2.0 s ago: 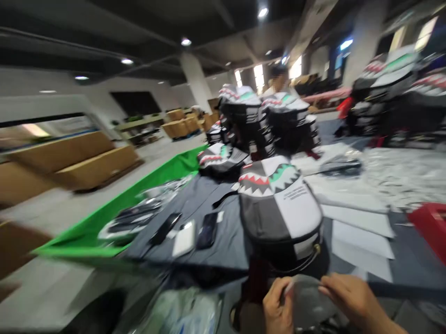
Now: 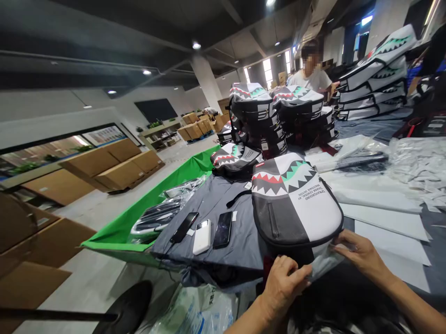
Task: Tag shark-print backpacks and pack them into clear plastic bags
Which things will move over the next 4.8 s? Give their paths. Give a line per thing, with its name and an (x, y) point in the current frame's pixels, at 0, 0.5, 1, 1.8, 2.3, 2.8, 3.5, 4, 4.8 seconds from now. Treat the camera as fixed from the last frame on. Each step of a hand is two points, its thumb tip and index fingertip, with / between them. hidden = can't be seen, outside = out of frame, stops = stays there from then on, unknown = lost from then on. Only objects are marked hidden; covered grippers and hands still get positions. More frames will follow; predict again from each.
shark-print backpack: (296, 210) (296, 210) (298, 209) (298, 188) (301, 192) (298, 197) (295, 203) stops
white wrapping sheet: (323, 263) (321, 267) (320, 273) (317, 217) (319, 220) (314, 242) (313, 249) (309, 252) (313, 255)
left hand: (308, 276)/(308, 266) (309, 279)/(304, 276) (307, 276)/(304, 274) (302, 234)/(284, 224) (295, 235)/(287, 230) (288, 252)/(282, 250) (298, 253)/(294, 260) (299, 261)/(290, 248) (301, 261)/(297, 252)
right hand: (332, 244)/(337, 247) (339, 261)/(329, 255) unknown

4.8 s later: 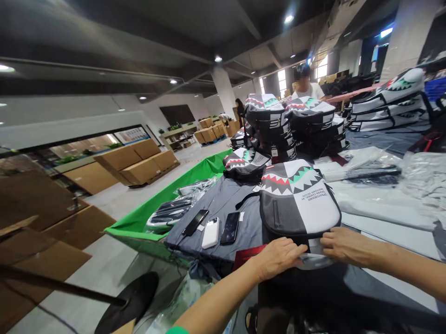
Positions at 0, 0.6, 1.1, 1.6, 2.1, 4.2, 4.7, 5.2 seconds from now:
white wrapping sheet: (315, 260) (320, 258) (311, 262) (322, 259) (330, 259) (339, 248) (338, 247) (342, 246)
left hand: (303, 264)/(300, 255) (304, 271)/(294, 262) (293, 266)/(288, 268) (302, 263)/(300, 265) (326, 263)/(318, 279) (327, 264)/(325, 266) (330, 269)/(327, 265) (335, 264)/(326, 262)
right hand: (327, 244)/(333, 256) (329, 237)/(329, 249) (336, 245)/(335, 256) (344, 267)/(336, 269) (338, 244)/(334, 254) outside outside (338, 263)/(333, 270)

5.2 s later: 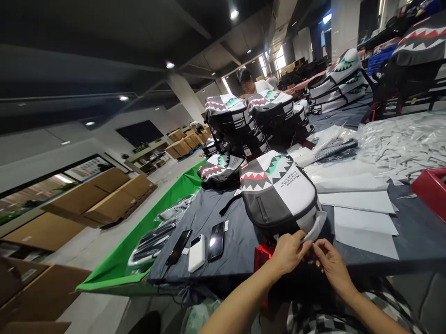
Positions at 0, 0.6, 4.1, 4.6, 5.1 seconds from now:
shark-print backpack: (279, 197) (280, 198) (276, 197) (267, 198) (279, 203)
left hand: (313, 246)/(307, 246) (310, 243)/(312, 238) (227, 192)/(225, 195) (211, 172)/(218, 175) (255, 174)/(250, 174)
right hand: (313, 245)/(313, 251) (310, 246)/(312, 249) (233, 201)/(238, 205) (229, 181)/(226, 181) (287, 206)/(284, 203)

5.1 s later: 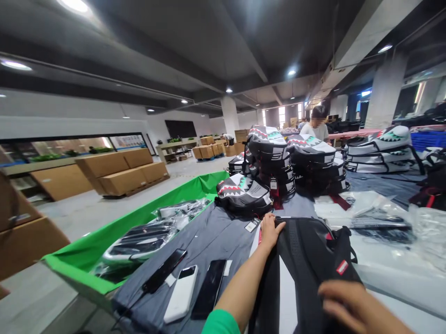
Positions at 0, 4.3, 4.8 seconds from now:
shark-print backpack: (307, 274) (280, 248) (287, 247)
left hand: (284, 220)/(279, 218) (305, 262)/(294, 237) (305, 259)/(293, 238)

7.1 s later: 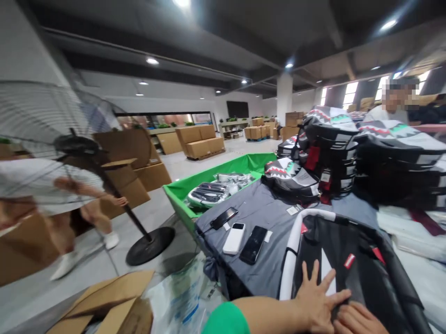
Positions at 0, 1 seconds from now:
right hand: (349, 310)/(336, 304) (434, 288)/outside

